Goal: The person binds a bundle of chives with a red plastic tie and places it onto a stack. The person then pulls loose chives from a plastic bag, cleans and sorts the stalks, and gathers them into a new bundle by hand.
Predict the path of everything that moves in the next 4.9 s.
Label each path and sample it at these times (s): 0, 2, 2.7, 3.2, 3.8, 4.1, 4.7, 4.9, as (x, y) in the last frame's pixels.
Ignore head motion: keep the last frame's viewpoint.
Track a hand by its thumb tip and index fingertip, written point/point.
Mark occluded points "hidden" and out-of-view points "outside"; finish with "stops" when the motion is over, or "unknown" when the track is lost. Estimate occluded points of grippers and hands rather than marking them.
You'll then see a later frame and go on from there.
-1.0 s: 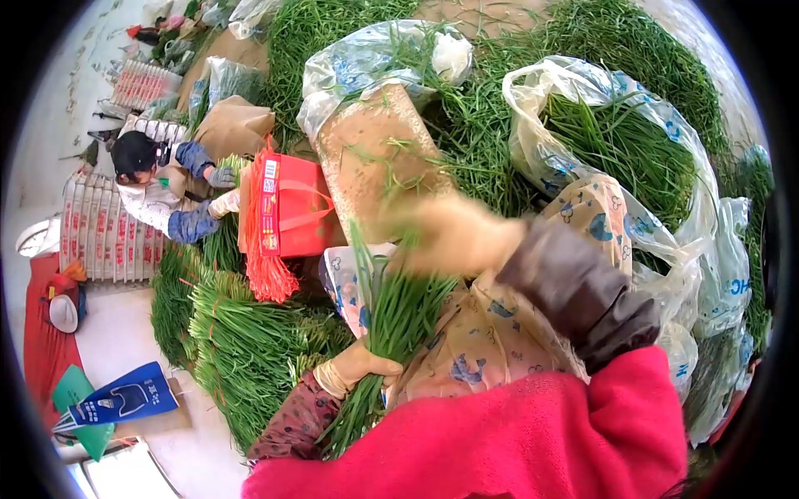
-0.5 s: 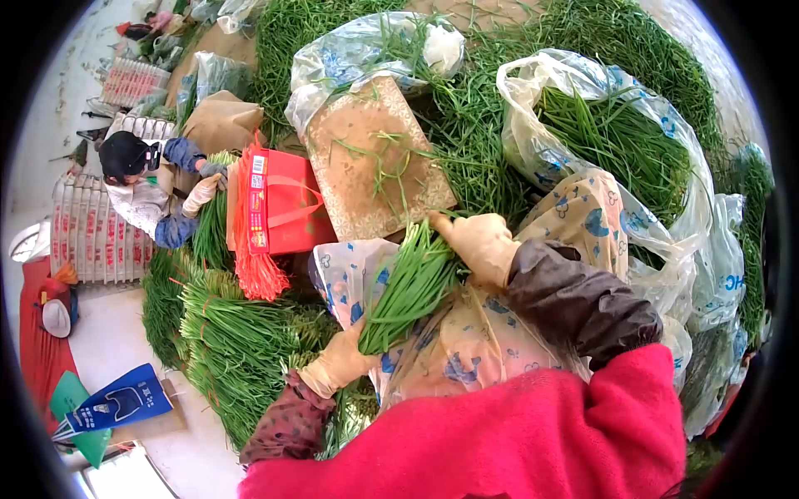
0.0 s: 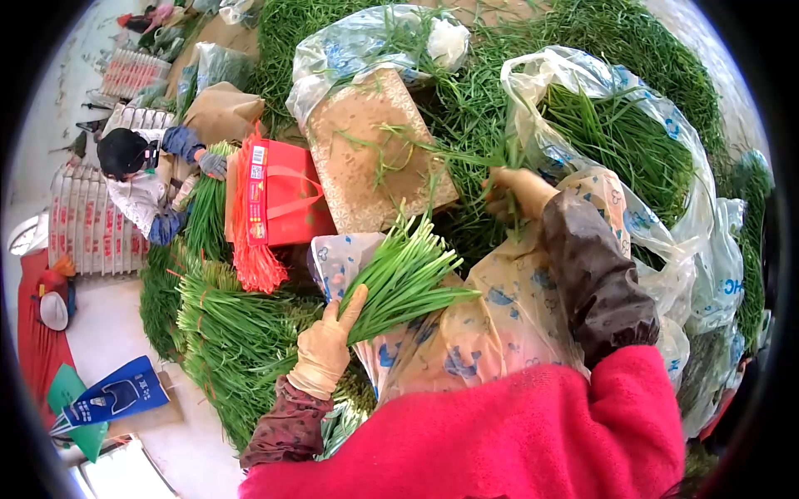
bunch of green chives: (390, 284) (409, 197) (384, 273) (379, 273) (360, 276) (305, 274) (322, 270) (328, 269)
left hand: (338, 337)/(363, 289) (423, 282)/(409, 291) (379, 340)/(400, 311) (379, 339)/(390, 312) (359, 337)/(380, 312) (315, 331)/(327, 298) (336, 309)/(351, 282) (346, 299)/(354, 275)
right hand: (490, 173)/(487, 186) (461, 216)/(461, 201) (432, 216)/(425, 154) (405, 203)/(412, 189) (493, 116)/(499, 110) (509, 139)/(511, 133) (408, 203)/(404, 200) (439, 189)/(448, 176)

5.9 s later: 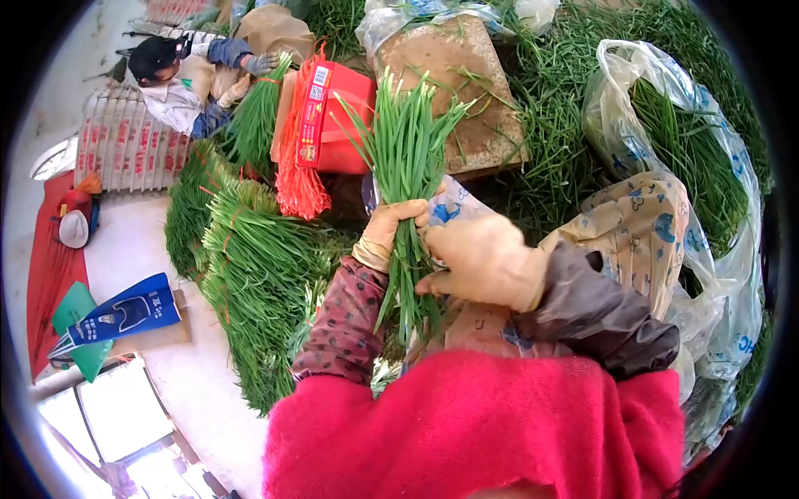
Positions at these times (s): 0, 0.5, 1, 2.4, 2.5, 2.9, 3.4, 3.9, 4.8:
bunch of green chives: (404, 185) (397, 171) (489, 231) (492, 262) (493, 261) (488, 252) (483, 254) (482, 259) (462, 264)
left hand: (424, 201)/(441, 189) (417, 200)/(427, 181) (428, 283)/(446, 237) (486, 301)/(477, 247) (490, 299)/(478, 246) (490, 293)/(469, 243) (478, 301)/(459, 245) (450, 260)/(458, 246) (414, 256)/(445, 251)
right hand: (430, 277)/(452, 255) (433, 298)/(422, 296) (534, 156)/(476, 147) (530, 210)/(532, 195) (530, 212)/(532, 199) (555, 157)/(555, 150) (578, 82)/(579, 80) (497, 158)/(490, 146) (555, 214)/(553, 209)

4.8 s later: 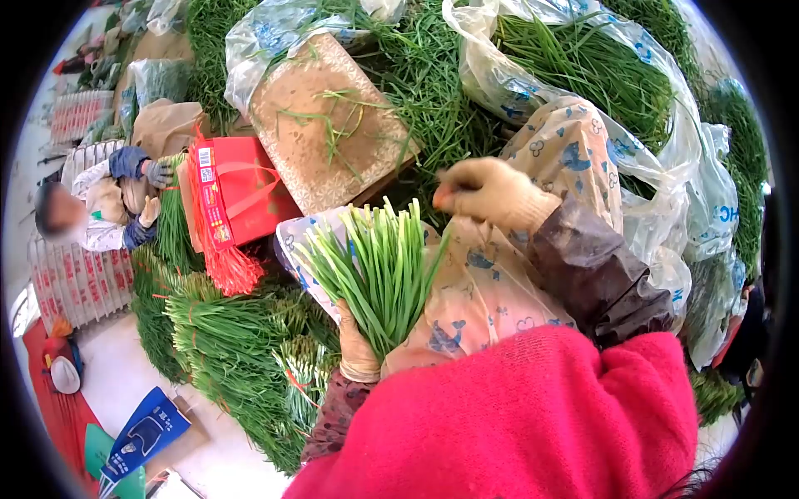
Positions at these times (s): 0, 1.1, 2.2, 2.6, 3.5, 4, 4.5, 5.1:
bunch of green chives: (385, 284) (376, 283) (384, 258) (389, 206) (380, 293) (383, 273) (315, 206) (358, 117)
left hand: (334, 298)/(366, 278) (328, 303)/(363, 277) (422, 297)/(367, 241) (396, 275)/(364, 235) (350, 304)/(362, 211) (384, 267)/(376, 206) (293, 201)/(286, 175) (255, 278)/(252, 264)
right hand: (447, 201)/(447, 196) (437, 79)/(430, 46) (379, 293)/(348, 204) (356, 99)/(353, 64) (301, 298)/(254, 246) (288, 217)/(268, 151) (356, 253)/(338, 180) (382, 129)/(373, 107)

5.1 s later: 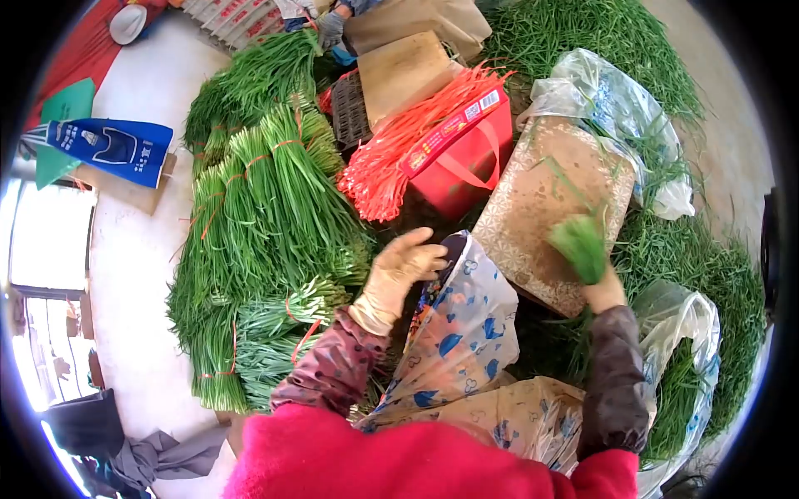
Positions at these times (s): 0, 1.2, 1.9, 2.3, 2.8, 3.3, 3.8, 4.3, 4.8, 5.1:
bunch of green chives: (583, 249) (606, 317) (630, 272) (631, 279) (576, 237) (594, 255) stops
red plastic tie: hidden (299, 176) (513, 177) (620, 194) (651, 214) (651, 214) hidden hidden hidden hidden
open clear plastic bag of chives: (677, 380) (677, 380) (677, 380) (677, 380) (677, 380) (677, 380) (663, 391) (663, 388) (663, 398) (664, 394)
bunch of green chives: hidden hidden hidden hidden hidden hidden hidden hidden (638, 338) (650, 351)
left hand: (425, 257)/(424, 231) (220, 190)/(224, 176) (589, 194)/(588, 194) (587, 166)/(591, 147) (517, 243)/(520, 221) (675, 409)/(694, 393) (668, 348)/(701, 297) (664, 338)/(685, 297) (672, 338)/(700, 303) (670, 335)/(698, 302)
right hand: (585, 283)/(597, 261) (598, 329)/(616, 314) (625, 279)/(637, 268) (624, 287)/(641, 278) (568, 217)/(578, 197) (687, 352)/(703, 345) (670, 369)/(691, 368) (654, 363)/(680, 351) (647, 340)/(648, 337) (646, 361)/(654, 348)

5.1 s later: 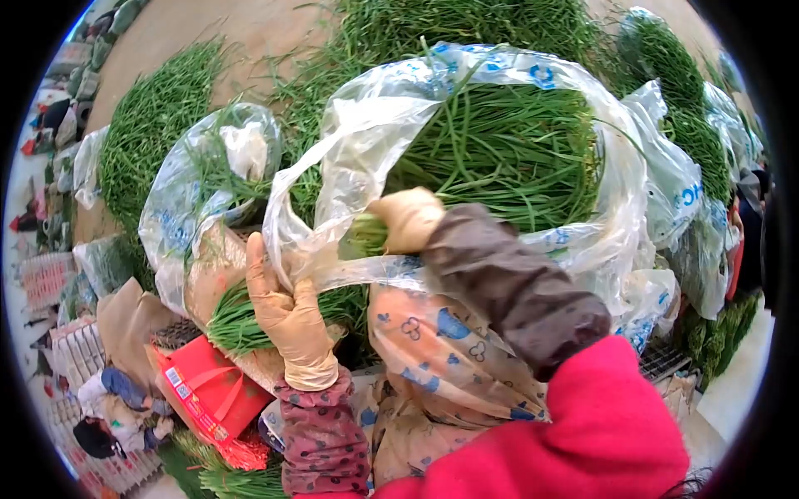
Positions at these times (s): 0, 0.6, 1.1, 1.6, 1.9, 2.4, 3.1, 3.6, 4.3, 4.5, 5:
bunch of green chives: (381, 231) (529, 159) hidden (276, 445) (217, 449) (150, 406) (205, 431) (224, 462) (282, 449) (289, 441) (348, 446)
left hand: (305, 278)/(252, 239) (304, 304)/(214, 277) (351, 426)/(327, 372) (274, 493)/(294, 435) (259, 477)/(262, 450) (257, 430)/(252, 407) (284, 448)/(256, 430) (366, 471)/(335, 450) (294, 462)/(304, 433) (316, 473)/(318, 440) (369, 492)/(377, 458)
right hand: (391, 243)/(383, 216) (510, 128)/(509, 95) unknown

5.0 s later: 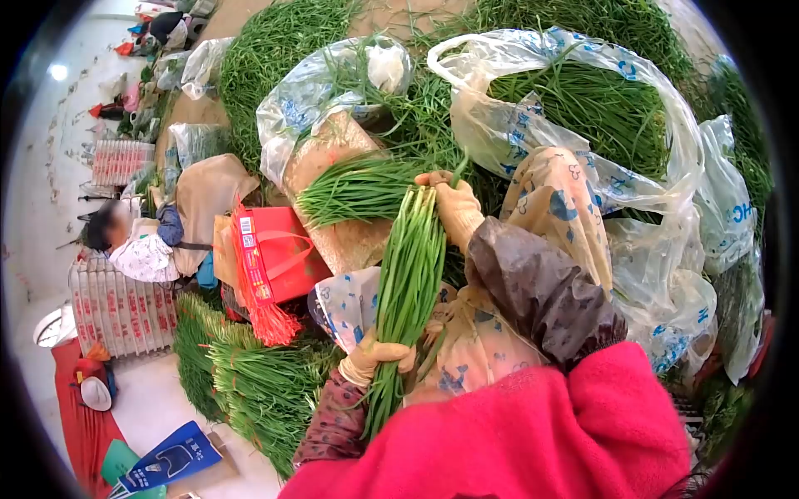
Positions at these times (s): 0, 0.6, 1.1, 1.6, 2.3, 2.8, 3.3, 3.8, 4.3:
bunch of green chives: (407, 293) (368, 323) (387, 303) (395, 304) (404, 309) (390, 313) (390, 321) (399, 330) (407, 339)
left hand: (403, 353)/(425, 325) (382, 354)/(378, 313) (390, 347)/(367, 300) (387, 359)/(380, 312) (364, 354)/(388, 322) (381, 371)/(364, 331) (385, 380)/(402, 356) (396, 393)/(395, 332) (398, 388)/(395, 328)
right hand: (431, 174)/(419, 181) (399, 269)/(367, 258) (407, 240)/(408, 212) (437, 197)/(436, 188) (423, 236)/(424, 235) (406, 257)/(388, 241) (417, 243)/(413, 234) (395, 262)/(372, 243) (384, 269)/(369, 248)

